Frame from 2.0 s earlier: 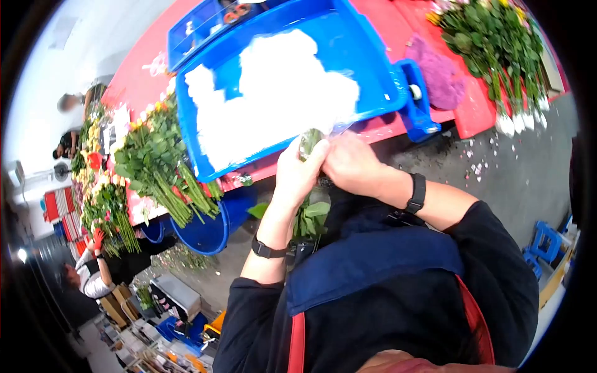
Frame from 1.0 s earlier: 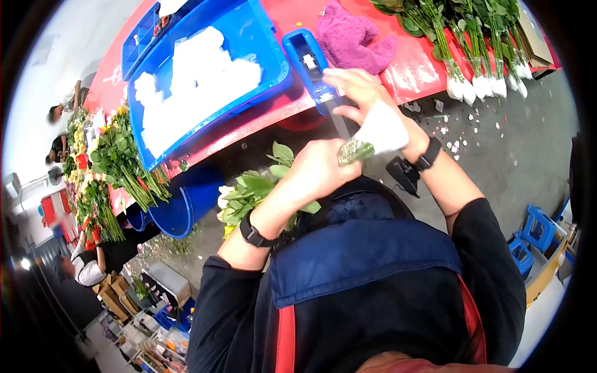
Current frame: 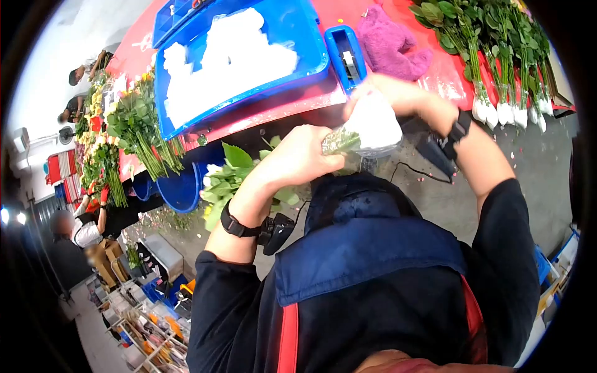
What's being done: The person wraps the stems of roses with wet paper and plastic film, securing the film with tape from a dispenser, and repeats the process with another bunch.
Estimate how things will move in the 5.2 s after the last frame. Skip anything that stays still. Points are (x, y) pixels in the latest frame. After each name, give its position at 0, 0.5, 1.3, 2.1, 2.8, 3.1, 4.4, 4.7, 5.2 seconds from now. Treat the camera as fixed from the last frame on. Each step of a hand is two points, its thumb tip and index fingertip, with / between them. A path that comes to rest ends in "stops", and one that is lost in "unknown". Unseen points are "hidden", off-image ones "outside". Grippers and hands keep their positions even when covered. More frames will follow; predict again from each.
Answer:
rose bunch with wrapped stems: (254, 170) (285, 160) (292, 82) (516, 46) hidden hidden hidden hidden hidden
bunch of cream roses: hidden hidden hidden hidden (146, 113) (128, 131) (142, 168) (154, 186) (175, 203)
left hand: (338, 158)/(329, 153) (339, 112)/(325, 118) (395, 90)/(386, 83) (297, 103)/(301, 88) (164, 133)/(160, 139) (135, 133)/(137, 132) (156, 139)/(148, 137) (171, 149)/(172, 153) (194, 173)/(195, 173)
right hand: (363, 121)/(345, 114) (357, 94)/(347, 49) (427, 114)/(433, 83) (520, 88)/(530, 98) (354, 34)/(354, 22) (163, 128)/(160, 120) (193, 136)/(195, 130) (201, 144)/(202, 143) (209, 154)/(211, 153)

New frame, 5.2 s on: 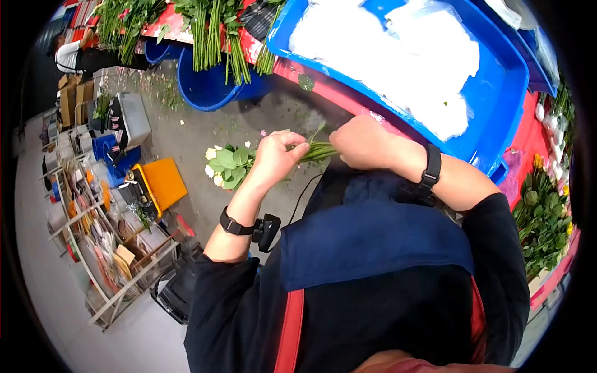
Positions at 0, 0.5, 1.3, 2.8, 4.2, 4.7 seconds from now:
bunch of cream roses: (252, 162) (248, 156) (279, 161) (374, 142) (370, 126) (372, 147)
wet white paper sheet: hidden hidden hidden (448, 110) (461, 107) (482, 95)
left hand: (305, 145)/(301, 142) (296, 137)/(290, 137) (308, 152)/(324, 118) (427, 107)/(419, 97) (404, 76)/(396, 69) (432, 116)/(420, 117)
right hand: (350, 151)/(349, 149) (345, 147)/(344, 145) (333, 142)/(336, 138) (457, 99)/(450, 95) (480, 105)/(473, 90) (479, 99)/(486, 87)

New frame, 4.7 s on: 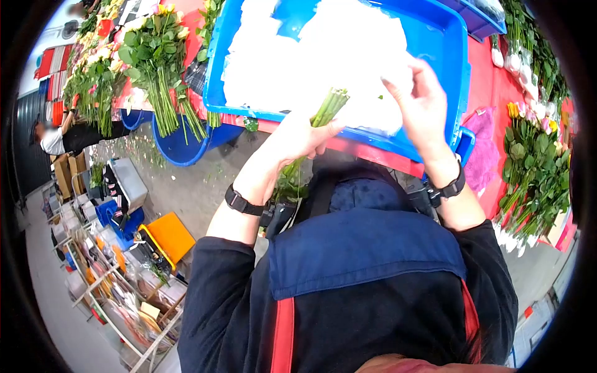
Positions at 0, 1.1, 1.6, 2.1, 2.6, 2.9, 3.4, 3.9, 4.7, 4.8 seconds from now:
bunch of cream roses: (292, 175) (293, 170) (216, 167) (188, 158) (210, 157) (210, 155) (209, 151) (199, 171) (214, 181) (204, 180)
wet white paper sheet: (384, 79) (311, 94) (214, 84) (185, 84) (224, 90) (217, 84) (211, 82) (212, 107) (251, 115) (252, 112)
clear plastic film: hidden hidden hidden (233, 79) (259, 87) (266, 99) (256, 95) (281, 93) (265, 119) (265, 116)
left hand: (343, 124)/(334, 129) (299, 98)/(320, 110) (219, 93)/(231, 98) (186, 97)/(197, 95) (223, 102)/(235, 108) (217, 94)/(229, 96) (208, 96)/(222, 96) (213, 124)/(224, 116) (251, 135)/(259, 123) (250, 134)/(255, 121)
right hand: (382, 85)/(386, 68) (302, 103)/(297, 96) (229, 70)/(236, 70) (241, 73)/(243, 71) (258, 94)/(264, 92) (291, 74)/(293, 85) (288, 70)/(288, 65) (318, 87)/(322, 84) (274, 122)/(272, 118) (281, 106)/(279, 102)

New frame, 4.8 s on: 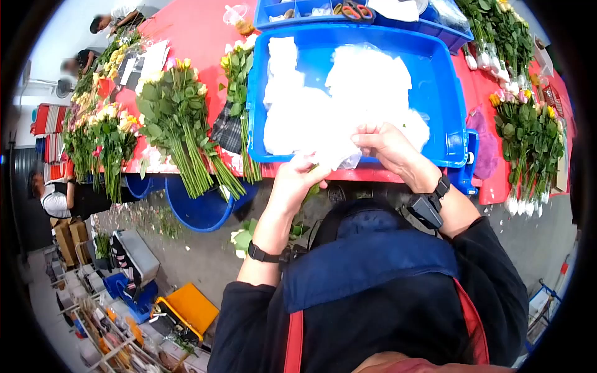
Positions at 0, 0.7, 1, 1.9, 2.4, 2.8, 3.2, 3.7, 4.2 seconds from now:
bunch of cream roses: (285, 222) (286, 200) (339, 202) (449, 254) (424, 240) (478, 259) (463, 247) (467, 273) (478, 288)
wet white paper sheet: (326, 149) (300, 127) (364, 123) (481, 196) (481, 202) (505, 231) (502, 204) (499, 248) (510, 250)
clear plastic film: (340, 151) (309, 144) (362, 146) (480, 202) (493, 221) (502, 234) (499, 208) (497, 250) (507, 255)
left hand: (329, 168)/(328, 157) (301, 139)/(300, 130) (344, 142)/(351, 146) (461, 211)/(452, 210) (456, 217)/(449, 211) (481, 246)/(473, 242) (476, 216)/(468, 212) (473, 254)/(467, 247) (479, 265)/(471, 266)
right hand: (353, 140)/(349, 137) (329, 182)/(330, 177) (328, 201)/(323, 187) (450, 230)/(448, 225) (484, 225)/(481, 224) (488, 213)/(494, 204) (468, 218)/(466, 218) (500, 239)/(493, 228) (490, 245)/(498, 218)

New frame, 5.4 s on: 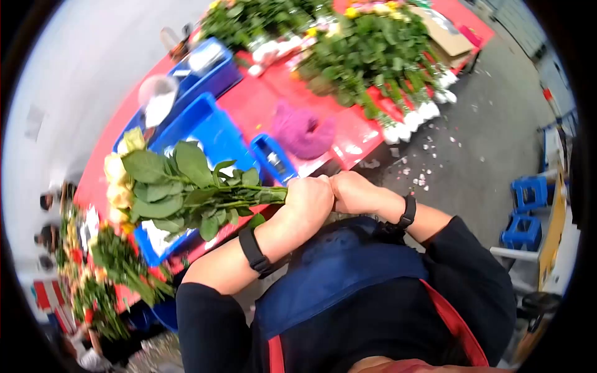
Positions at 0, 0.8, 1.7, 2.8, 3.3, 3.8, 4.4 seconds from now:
bunch of cream roses: (219, 194) (429, 38) (428, 26) (428, 26) hidden hidden hidden
bunch of pale yellow and pink roses: hidden hidden hidden hidden hidden (133, 236) (112, 266)
wrapped bunch of cream roses: hidden (404, 52) (415, 47) (392, 53) hidden hidden hidden
wet white paper sheet: hidden (450, 73) (452, 52) hidden hidden hidden hidden
clear plastic film: hidden (448, 70) (450, 50) hidden hidden hidden hidden
left hand: (325, 190)/(319, 189) (416, 72)/(402, 72) (409, 73)/(400, 70) (387, 80)/(382, 81) (258, 222)/(256, 226) (146, 251)/(146, 256) (117, 262)/(120, 263)
right hand: (331, 203)/(333, 194) (443, 60)/(445, 60) (428, 77)/(431, 61) (430, 51)/(431, 44) (392, 122)/(390, 125) (229, 215)/(226, 216) (151, 265)/(150, 256)

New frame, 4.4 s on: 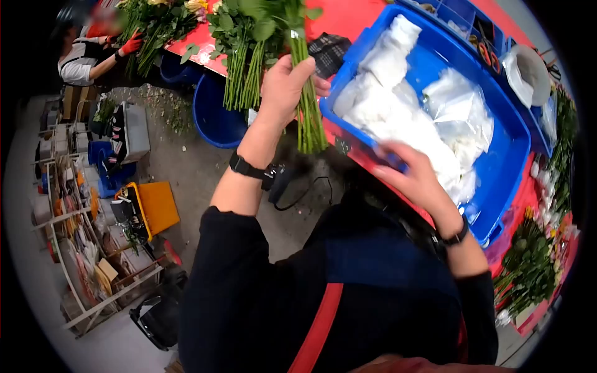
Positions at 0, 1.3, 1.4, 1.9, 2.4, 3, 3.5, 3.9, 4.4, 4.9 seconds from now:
bunch of pale yellow and pink roses: (293, 48) (416, 227) (422, 228) (427, 227) (434, 227) (412, 211) (340, 155) (350, 169) (307, 177) (359, 178)
wet white paper sheet: hidden (474, 191) (488, 197) (488, 191) (471, 185) (451, 153) (379, 89) (395, 111) (407, 121) (418, 101)
clear plastic film: hidden hidden hidden hidden hidden hidden (385, 96) (406, 119) (416, 130) (407, 119)
left hand: (312, 59)/(311, 64) (452, 203)/(444, 202) (461, 203)/(454, 202) (469, 200)/(464, 201) (467, 182)/(467, 193) (449, 170)/(450, 177) (371, 104)/(373, 108) (386, 125)/(391, 132) (401, 146)/(398, 137) (400, 110)/(404, 117)
right hand: (378, 171)/(383, 151) (487, 196)/(480, 190) (502, 200)/(495, 187) (477, 199)/(487, 178) (472, 191)/(464, 176) (448, 158)/(435, 156) (385, 90)/(397, 99) (409, 128)/(407, 130) (415, 142)/(413, 137) (366, 163)/(361, 166)

